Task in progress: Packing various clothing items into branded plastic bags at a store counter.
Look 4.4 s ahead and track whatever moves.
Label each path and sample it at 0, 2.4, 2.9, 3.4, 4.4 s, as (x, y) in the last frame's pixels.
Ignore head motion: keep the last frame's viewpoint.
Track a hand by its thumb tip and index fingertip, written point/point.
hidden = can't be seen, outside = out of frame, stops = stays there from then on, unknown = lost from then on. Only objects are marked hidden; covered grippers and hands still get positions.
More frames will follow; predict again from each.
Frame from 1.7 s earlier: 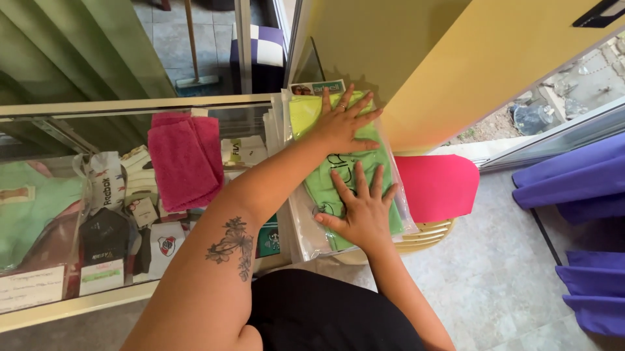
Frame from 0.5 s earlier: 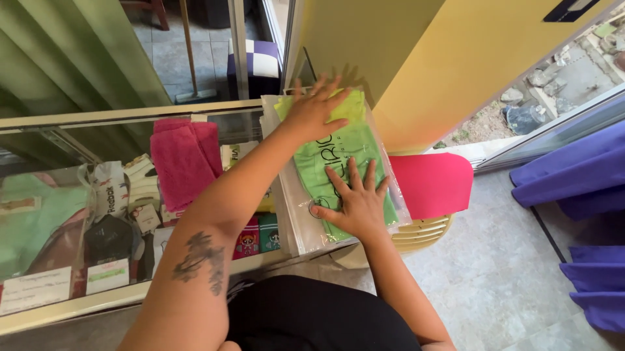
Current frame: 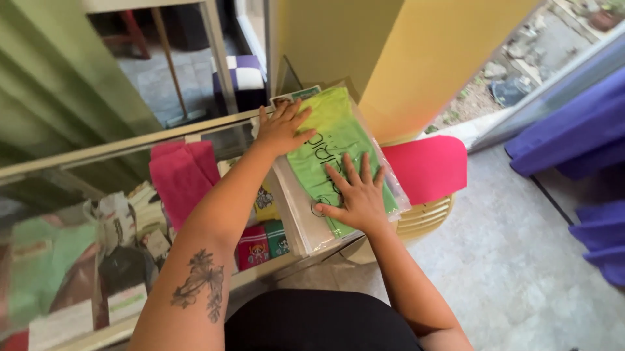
left hand: (317, 129)/(311, 109) outside outside outside outside

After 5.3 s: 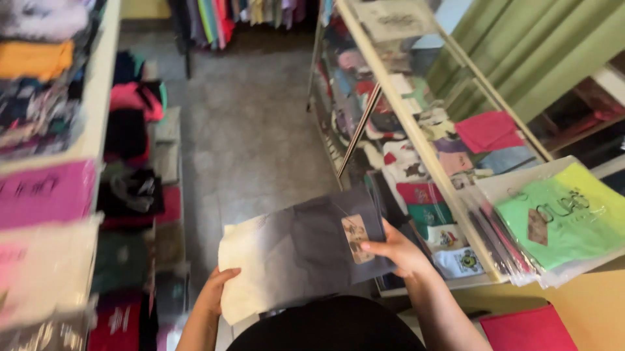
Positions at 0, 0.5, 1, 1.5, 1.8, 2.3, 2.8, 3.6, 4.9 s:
gray-to-white ombre garment: (301, 253) (344, 183) (435, 108) (438, 116) (432, 100) stops
frosted D'Lirio plastic bag: (393, 20) (393, 20) (393, 20) (393, 20) (399, 17) (400, 27) (418, 44) (412, 49) (435, 59)
pink cleaning cloth: (488, 132) (488, 132) (488, 132) (488, 132) (488, 132) (508, 149) (470, 35) (426, 42) (499, 112)
left hand: (239, 270)/(244, 260) (299, 160)/(304, 149) (398, 84)/(404, 75) (400, 49)/(401, 46) (386, 35)/(382, 37) (391, 31)/(391, 31) (391, 70)/(405, 62) (385, 76)/(400, 63) (408, 59)/(427, 41)
right hand: (361, 246)/(358, 221) (387, 209)/(397, 198) (456, 145)/(471, 140) (454, 162)/(490, 159) (484, 133)/(499, 131) (524, 143)/(529, 145) (465, 35)/(478, 28) (412, 41)/(427, 38) (451, 75)/(455, 66)

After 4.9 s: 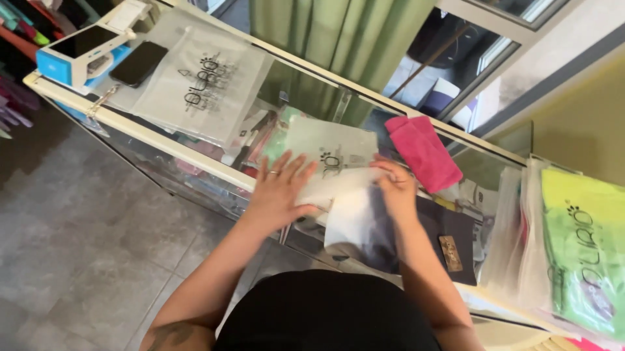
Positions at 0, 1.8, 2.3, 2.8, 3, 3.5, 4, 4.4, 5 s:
frosted D'Lirio plastic bag: (332, 161) (382, 134) (409, 139) (396, 132) (406, 137) (393, 182) (396, 200) (407, 200) (422, 200)
left hand: (318, 209)/(319, 169) (154, 73)/(144, 68) unknown
right hand: (372, 176)/(370, 164) (408, 142)/(403, 141) (426, 152)/(425, 151) (420, 142)/(420, 141) (430, 145)/(427, 144) (386, 172)/(392, 159) (421, 190)/(424, 186) (481, 190)/(484, 191) (517, 207)/(519, 210)

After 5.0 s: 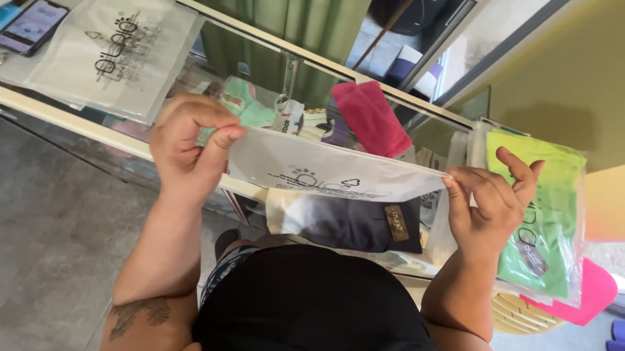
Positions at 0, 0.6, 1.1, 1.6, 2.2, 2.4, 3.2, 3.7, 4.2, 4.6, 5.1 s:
gray-to-white ombre garment: (344, 220) (344, 220) (344, 220) (347, 205) (349, 222) (362, 232) (407, 288) (361, 238) (326, 206) (338, 179) (346, 178)
frosted D'Lirio plastic bag: (334, 172) (341, 126) (334, 106) (325, 120) (325, 120) (325, 120) (320, 126) (329, 135) (338, 149) (337, 156) (345, 158)
left hand: (242, 125)/(233, 127) (249, 34)/(240, 45) (251, 123)/(247, 121) (275, 206)/(265, 212) (299, 219)/(297, 192) (337, 242)/(348, 205) (308, 166)/(307, 165) (331, 156)/(329, 153) (336, 181)/(334, 180) (322, 206)/(326, 197) (308, 200)/(313, 192)
right hand: (449, 173)/(452, 176) (472, 105)/(475, 110) (410, 166)/(410, 164) (402, 214)/(431, 205) (391, 230)/(402, 224) (387, 241)/(394, 232) (409, 298)/(441, 291) (370, 261)/(387, 247) (340, 210)/(343, 198) (349, 197)/(376, 189) (352, 193)/(384, 187)

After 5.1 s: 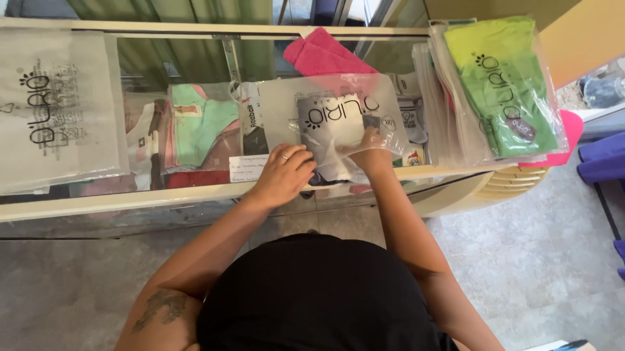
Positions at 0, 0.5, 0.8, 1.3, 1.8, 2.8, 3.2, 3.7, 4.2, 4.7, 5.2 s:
gray-to-white ombre garment: (332, 137) (321, 131) (324, 135) (339, 124) (346, 126) (341, 129) (339, 130) (336, 129) (338, 122) stops
frosted D'Lirio plastic bag: (330, 119) (330, 113) (329, 118) (334, 119) (342, 128) (337, 126) (338, 125) (337, 127) (339, 122) stops
left hand: (314, 173)/(315, 163) (320, 181)/(313, 149) (294, 174)/(290, 150) (289, 170)/(296, 155) (298, 181)/(304, 167) (302, 173)/(301, 172) (293, 174)/(293, 175) (295, 178)/(286, 172) (282, 169)/(280, 168) (285, 169)/(285, 172) (285, 168)/(284, 173)
right hand: (346, 148)/(372, 128) (325, 123)/(331, 117) (347, 138)/(351, 119) (365, 162)/(367, 120) (385, 156)/(372, 135) (351, 114)/(351, 119) (304, 125)/(299, 126) (299, 130)/(305, 133) (304, 125)/(302, 95) (307, 140)/(310, 125) (296, 125)/(294, 112)

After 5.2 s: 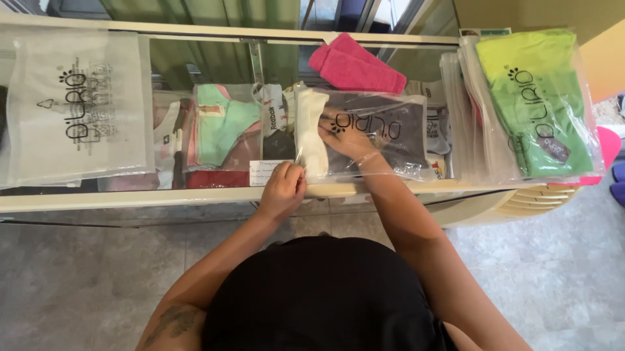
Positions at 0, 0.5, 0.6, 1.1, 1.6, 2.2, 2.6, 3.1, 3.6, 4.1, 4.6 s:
gray-to-white ombre garment: (361, 133) (359, 134) (359, 135) (358, 143) (358, 143) (358, 143) (353, 141) (338, 142) (338, 143) (336, 148) (349, 155)
frosted D'Lirio plastic bag: (361, 133) (359, 134) (359, 135) (358, 143) (357, 143) (357, 145) (352, 144) (337, 145) (336, 147) (336, 151) (351, 158)
left hand: (301, 175)/(299, 180) (297, 178)/(302, 169) (296, 179)/(302, 169) (320, 179)/(313, 150) (346, 153)/(339, 117) (295, 200)/(297, 185) (295, 172)/(294, 169) (261, 149)/(257, 150) (314, 178)/(309, 164) (400, 205)/(399, 202) (387, 185)/(386, 184)
right hand: (315, 131)/(313, 119) (319, 148)/(324, 118) (330, 158)/(341, 130) (375, 181)/(380, 175) (354, 149)/(372, 119) (396, 208)/(416, 179) (380, 199)/(394, 173) (407, 200)/(409, 197) (401, 205)/(406, 202) (404, 205)/(406, 204) (435, 202)/(437, 202)

